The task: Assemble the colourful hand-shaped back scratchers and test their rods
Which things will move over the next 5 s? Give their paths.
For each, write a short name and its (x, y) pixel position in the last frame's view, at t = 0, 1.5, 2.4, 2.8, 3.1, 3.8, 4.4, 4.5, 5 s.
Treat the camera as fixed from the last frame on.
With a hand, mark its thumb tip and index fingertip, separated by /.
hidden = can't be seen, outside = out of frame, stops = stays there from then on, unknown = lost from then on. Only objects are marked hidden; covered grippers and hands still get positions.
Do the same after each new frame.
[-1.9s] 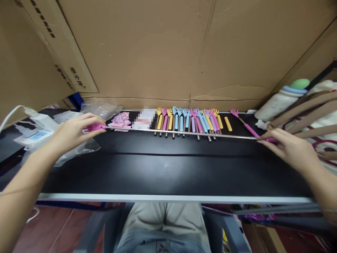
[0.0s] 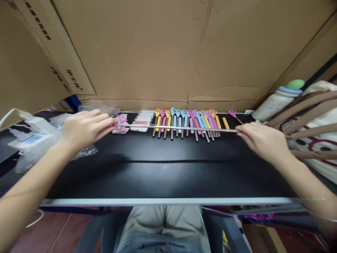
pink telescopic back scratcher: (178, 128) (183, 138) (177, 145) (176, 147) (176, 147) (177, 147) stops
left hand: (115, 126)/(113, 125) (167, 137)/(161, 137) (157, 147)/(158, 143) (154, 148)/(156, 144) (151, 148)/(155, 143) (139, 115)/(143, 115) (142, 110)/(145, 109) (141, 109)/(144, 109) (136, 118)/(135, 113)
right hand: (236, 134)/(236, 132) (185, 139)/(187, 139) (197, 147)/(196, 145) (200, 147)/(197, 146) (199, 148)/(198, 146) (201, 148)/(199, 147) stops

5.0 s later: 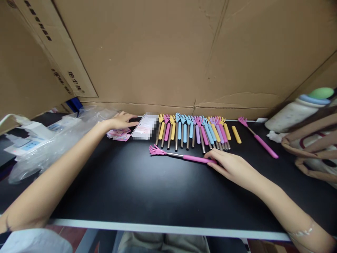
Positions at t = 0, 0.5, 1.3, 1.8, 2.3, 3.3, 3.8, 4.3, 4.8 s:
pink telescopic back scratcher: (183, 157) (183, 157) (182, 160) (182, 162) (181, 162) (181, 164) (182, 163) (182, 165) (184, 167)
left hand: (138, 123)/(137, 117) (143, 130)/(142, 121) (155, 157)/(158, 144) (156, 163)/(158, 157) (155, 163)/(158, 156) (153, 163)/(157, 157) (155, 162)/(158, 156) (156, 164)/(160, 157) (159, 165)/(162, 159)
right hand: (209, 163)/(208, 161) (209, 163)/(208, 162) (209, 163)/(206, 161) (208, 163)/(205, 160) (208, 163)/(205, 161) (189, 165)/(190, 163) (192, 165)/(192, 162) (193, 167)/(193, 163) (194, 168)/(194, 164)

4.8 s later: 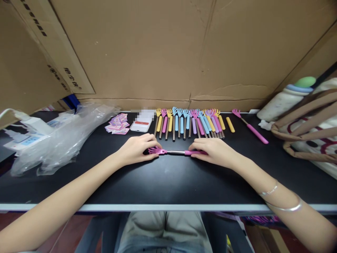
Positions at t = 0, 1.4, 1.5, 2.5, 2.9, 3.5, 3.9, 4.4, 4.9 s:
pink telescopic back scratcher: (182, 153) (254, 119) (252, 123) (244, 125) (249, 128) stops
left hand: (158, 154)/(161, 149) (154, 149)/(159, 146) (154, 149)/(159, 146) (153, 148)/(159, 145) (153, 148)/(160, 146) (158, 152)/(164, 148) stops
right hand: (192, 155)/(191, 153) (250, 120)/(253, 118) (249, 123)/(251, 122) (241, 125)/(244, 124) (221, 122)/(220, 122) (191, 150)/(189, 149) stops

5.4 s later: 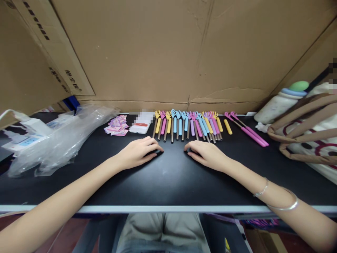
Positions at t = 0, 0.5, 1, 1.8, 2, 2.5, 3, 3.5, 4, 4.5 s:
yellow claw head with metal rod: (219, 124) (219, 124) (219, 124) (219, 124) (219, 124) (220, 123) (221, 124) (225, 123) (229, 114) (187, 130)
right hand: (190, 153)/(186, 152) (190, 153)/(187, 152) (190, 153)/(187, 152) (219, 125)/(216, 126) (222, 127)/(220, 127) (221, 130)/(223, 131) (220, 132)/(225, 133) (231, 126)/(233, 128) (237, 121)/(236, 125) (208, 134)/(210, 137)

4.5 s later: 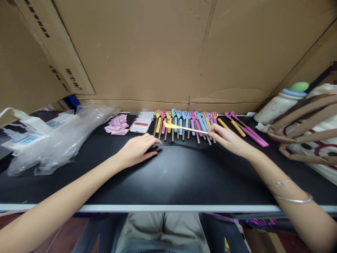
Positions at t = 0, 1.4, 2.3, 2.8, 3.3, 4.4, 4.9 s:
yellow claw head with metal rod: (188, 129) (170, 152) (168, 152) (167, 152) (165, 154) (156, 148) (154, 149)
yellow handle sleeve: (238, 129) (238, 129) (236, 129) (228, 115) (224, 125) (209, 137) (209, 140)
left hand: (156, 151)/(159, 145) (150, 152)/(152, 147) (156, 153)/(156, 150) (156, 153)/(157, 150) (154, 153)/(153, 152) (156, 150)/(155, 149) (157, 151)/(158, 149)
right hand: (209, 134)/(210, 137) (238, 122)/(238, 121) (236, 130)/(237, 127) (233, 119)/(228, 116) (225, 132)/(224, 131) (209, 141)/(206, 139) (209, 142)/(207, 142)

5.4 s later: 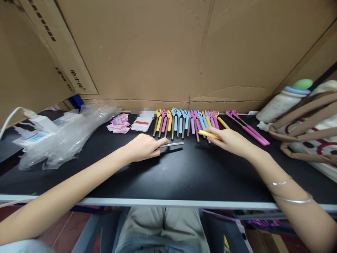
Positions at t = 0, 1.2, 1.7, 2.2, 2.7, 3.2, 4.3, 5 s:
yellow claw head with metal rod: (156, 146) (156, 143) (151, 140) stops
yellow handle sleeve: (209, 134) (194, 137) (194, 141) (194, 142) (194, 143) (194, 141) stops
left hand: (159, 147)/(165, 143) (161, 143)/(169, 138) (160, 142)/(167, 139) (161, 142)/(169, 138) stops
right hand: (208, 139)/(204, 136) (190, 139)/(189, 135) (190, 144)/(189, 141) (189, 144)/(189, 142) (189, 144)/(189, 142) (189, 143)/(190, 142) (188, 144)/(190, 143) (188, 143)/(188, 140)

